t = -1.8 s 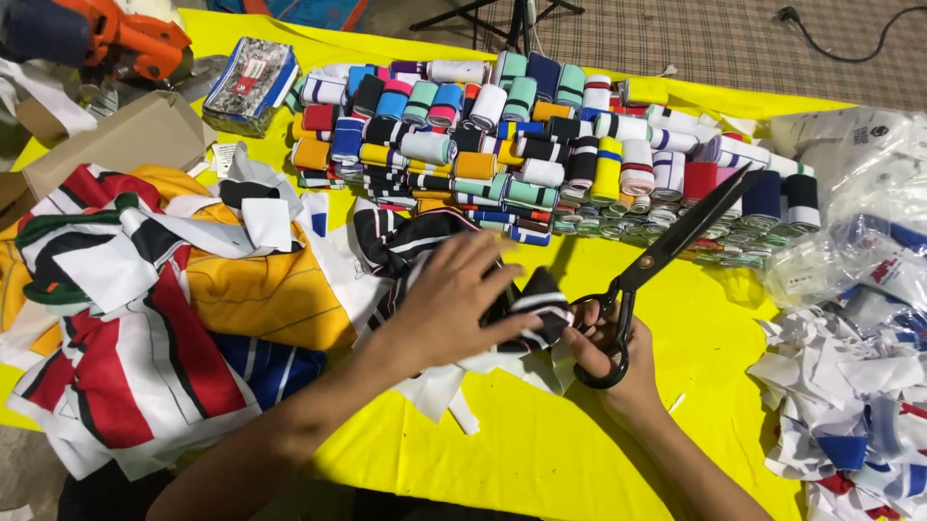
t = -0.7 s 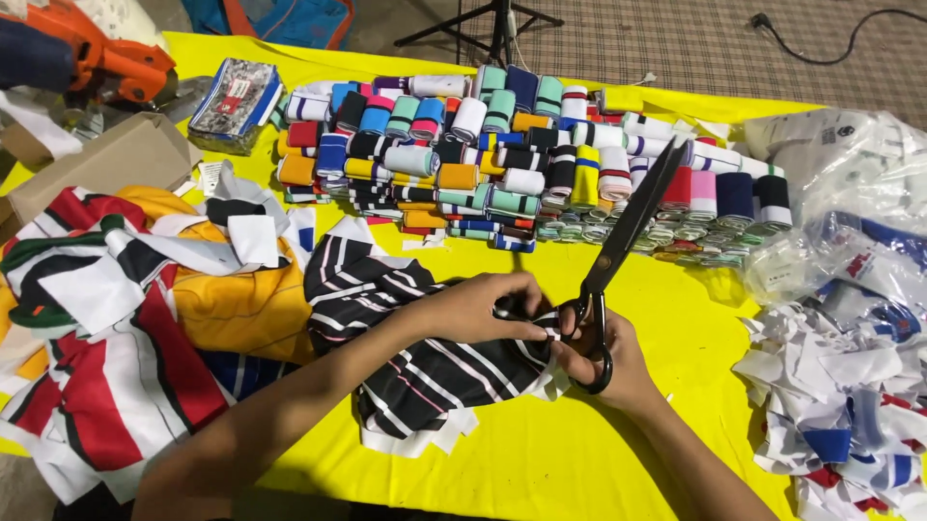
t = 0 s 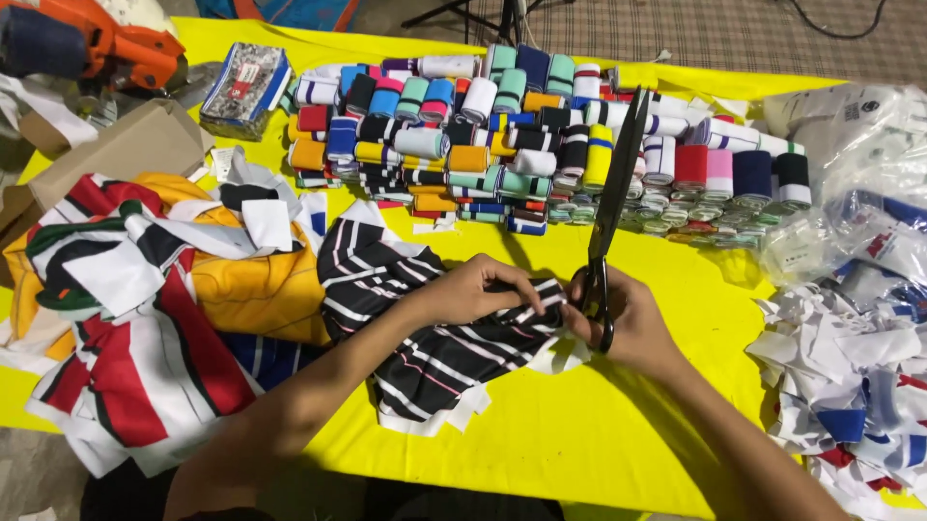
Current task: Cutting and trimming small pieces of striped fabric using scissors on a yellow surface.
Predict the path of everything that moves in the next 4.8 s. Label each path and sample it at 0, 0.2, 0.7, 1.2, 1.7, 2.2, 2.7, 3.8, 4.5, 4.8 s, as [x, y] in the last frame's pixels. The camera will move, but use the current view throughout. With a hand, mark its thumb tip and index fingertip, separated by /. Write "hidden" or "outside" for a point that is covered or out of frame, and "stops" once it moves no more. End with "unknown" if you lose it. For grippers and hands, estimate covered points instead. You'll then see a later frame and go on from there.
large black scissors: [603, 239] [603, 237] [634, 232] [611, 241] [619, 270] [617, 283] [617, 301] [606, 323] stops
left hand: [528, 300]/[549, 304] [535, 298]/[560, 279] [540, 295]/[558, 253] [531, 295]/[549, 297] [499, 273]/[513, 247] [494, 266]/[509, 246] [493, 280]/[519, 253] [503, 304]/[533, 278] [519, 300]/[546, 273] [521, 300]/[547, 277]
right hand: [558, 323]/[569, 304] [559, 319]/[571, 300] [569, 313]/[586, 298] [560, 323]/[573, 307] [620, 330]/[636, 315] [630, 353]/[648, 310] [637, 362]/[669, 339] [647, 373]/[658, 369] [650, 370]/[656, 370] [649, 365]/[647, 367]

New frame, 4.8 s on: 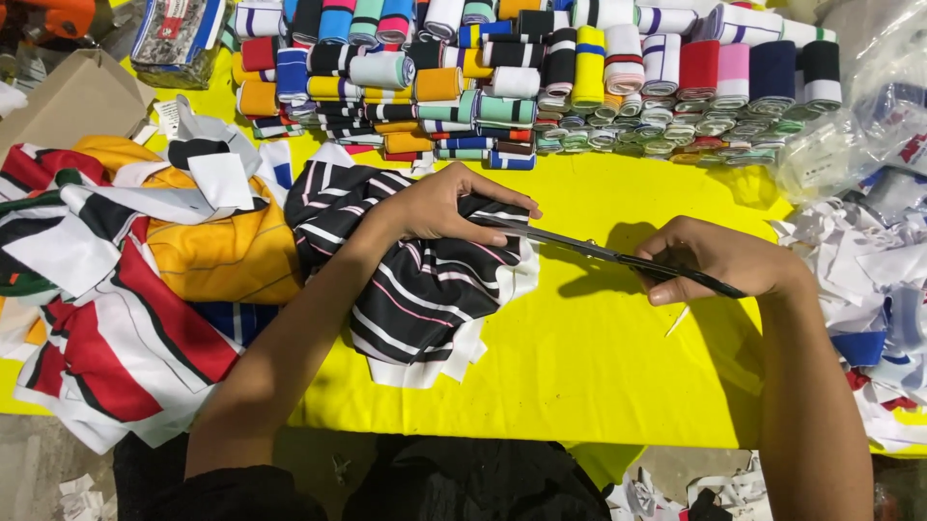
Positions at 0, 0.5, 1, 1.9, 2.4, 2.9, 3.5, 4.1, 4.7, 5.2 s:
large black scissors: [605, 255] [599, 254] [597, 255] [596, 256] [592, 258] [590, 259] [588, 260] [588, 259] [600, 238] [599, 217]
left hand: [507, 239]/[534, 211] [505, 245]/[534, 219] [503, 243]/[532, 218] [501, 245]/[532, 219] [500, 248]/[532, 220] [502, 244]/[532, 219] [498, 247]/[530, 220] [500, 246]/[531, 219] [478, 190]/[496, 148] [474, 175]/[481, 149]
right hand: [649, 298]/[648, 299] [644, 298]/[650, 298] [642, 297]/[648, 300] [638, 299]/[651, 301] [640, 308]/[644, 307] [646, 307]/[643, 307] [640, 304]/[640, 308] [639, 298]/[642, 308] [653, 288]/[644, 298] [647, 280]/[637, 283]

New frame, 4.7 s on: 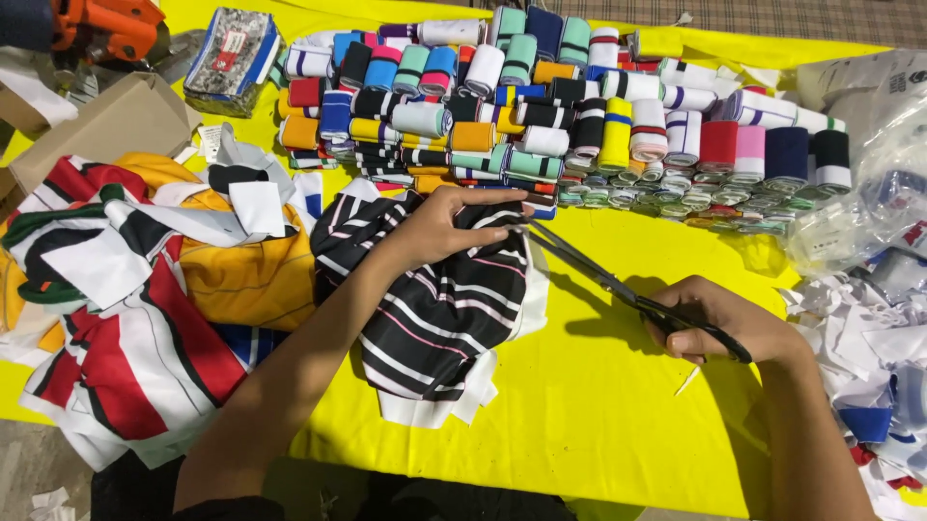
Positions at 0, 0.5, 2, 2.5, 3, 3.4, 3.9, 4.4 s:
large black scissors: [620, 289] [620, 269] [588, 257] [590, 235] [577, 305] [583, 245] [643, 226] [613, 235]
black fabric with white and pink stripes: [432, 304] [431, 304] [454, 333] [471, 328] [472, 318] [487, 312] [538, 322] [550, 321]
left hand: [506, 234]/[526, 195] [504, 219]/[511, 195] [542, 285]/[549, 273] [503, 297]/[495, 277] [504, 208]/[501, 204] [496, 227]/[493, 213] [518, 301]/[535, 279] [540, 312]/[552, 207]
right hand: [672, 344]/[660, 351] [667, 335]/[653, 335] [558, 327]/[585, 319] [576, 297]/[589, 295] [545, 340]/[572, 344] [560, 310]/[566, 317] [610, 298]/[614, 295] [582, 304]/[607, 312]

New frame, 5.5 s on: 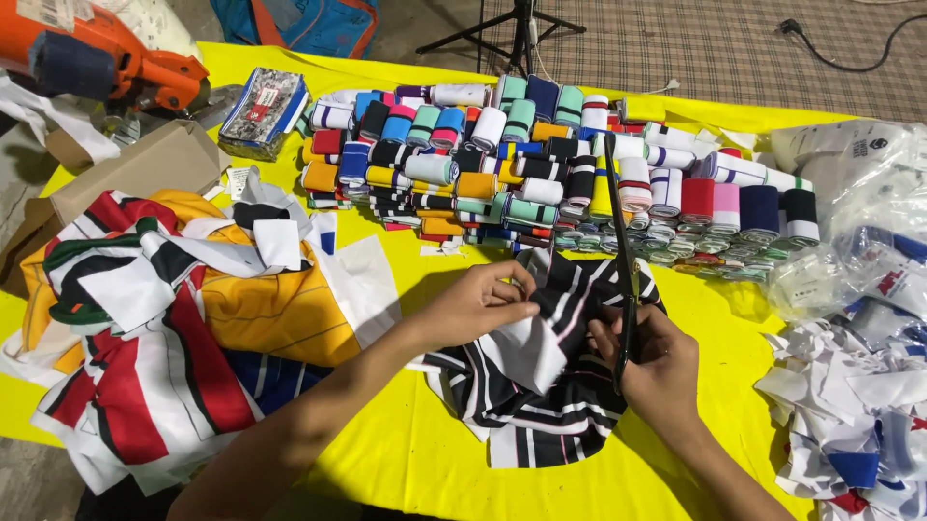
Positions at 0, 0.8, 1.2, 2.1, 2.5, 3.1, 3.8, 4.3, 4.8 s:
large black scissors: [626, 268] [616, 268] [645, 262] [459, 241] [526, 296] [635, 229] [633, 282] [562, 257] [625, 261]
black fabric with white and pink stripes: [543, 355] [560, 354] [563, 350] [537, 384] [535, 352] [515, 380] [533, 358] [467, 326] [483, 350]
left hand: [532, 311]/[536, 296] [550, 351]/[573, 270] [542, 357]/[565, 266] [388, 370]/[364, 317] [412, 378]/[418, 299] [444, 384]/[396, 280] [483, 328]/[495, 289] [384, 254]/[381, 235] [484, 447]/[472, 434]
right hand: [584, 327]/[601, 331] [566, 332]/[593, 345] [571, 323]/[600, 333] [437, 323]/[452, 309] [468, 374]/[499, 372] [562, 293]/[569, 306] [598, 368]/[602, 355] [544, 331]/[552, 326] [605, 338]/[612, 336]

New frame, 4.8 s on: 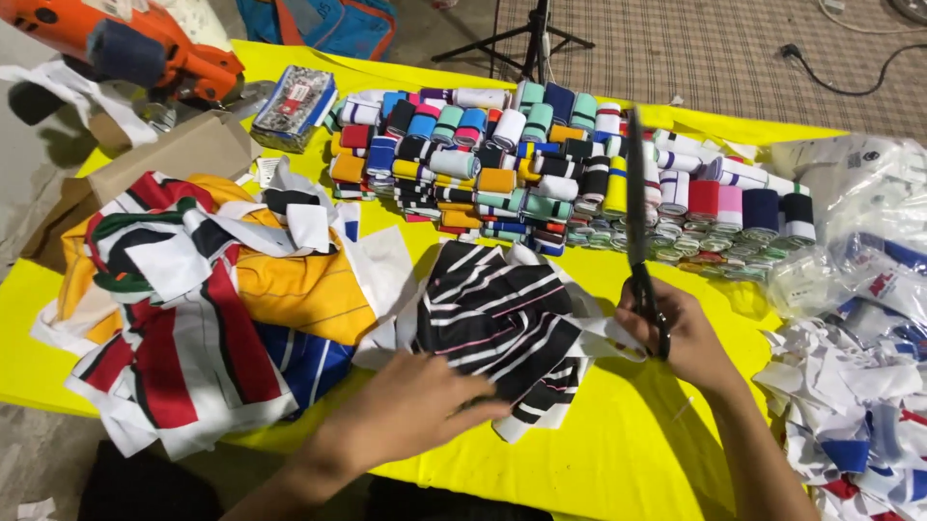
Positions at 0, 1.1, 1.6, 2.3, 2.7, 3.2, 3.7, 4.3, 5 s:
large black scissors: [637, 249] [664, 253] [670, 245] [617, 265] [620, 266] [630, 262] [648, 323] [640, 341] [627, 335]
left hand: [502, 415]/[489, 407] [557, 317]/[572, 296] [547, 298]/[546, 285] [560, 302]/[570, 298] [550, 320]/[571, 317] [551, 299]/[570, 286] [531, 287]/[548, 260] [542, 309]/[562, 280] [553, 317]/[571, 293]
right hand: [616, 320]/[623, 319] [615, 317]/[628, 306] [609, 308]/[627, 304] [574, 327]/[601, 325] [573, 323]/[591, 321] [582, 317]/[597, 320] [694, 388]/[696, 390] [691, 392]/[705, 405] [680, 375]/[675, 387]

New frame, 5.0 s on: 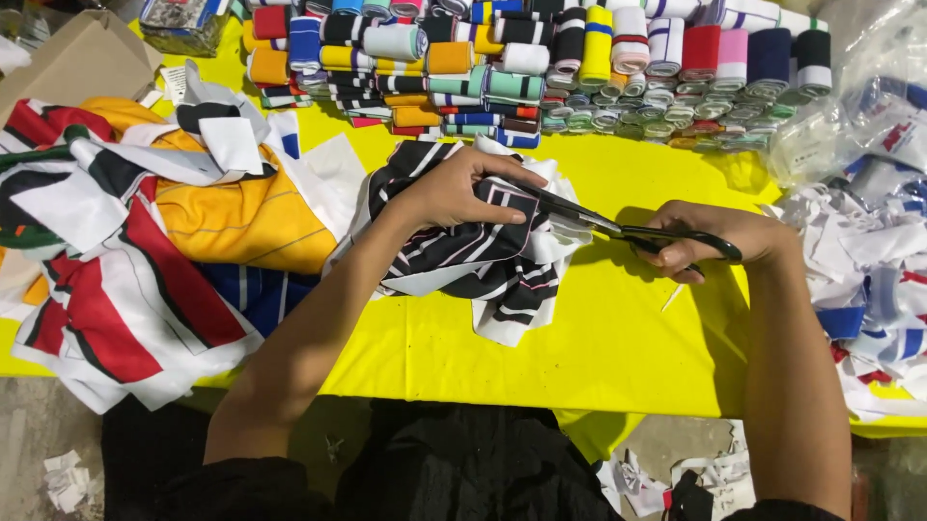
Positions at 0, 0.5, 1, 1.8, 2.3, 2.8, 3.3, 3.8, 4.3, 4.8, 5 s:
large black scissors: [608, 227] [609, 234] [605, 228] [602, 228] [602, 229] [602, 229] [597, 230] [593, 229] stops
right hand: [665, 262]/[661, 275] [662, 267]/[653, 277] [663, 266]/[660, 279] [659, 263]/[654, 278] [655, 262]/[652, 278] [649, 263]/[658, 281] [653, 266]/[640, 274] [645, 265]/[645, 281] [641, 264]/[648, 282] [651, 266]/[634, 272] [647, 264]/[635, 277]

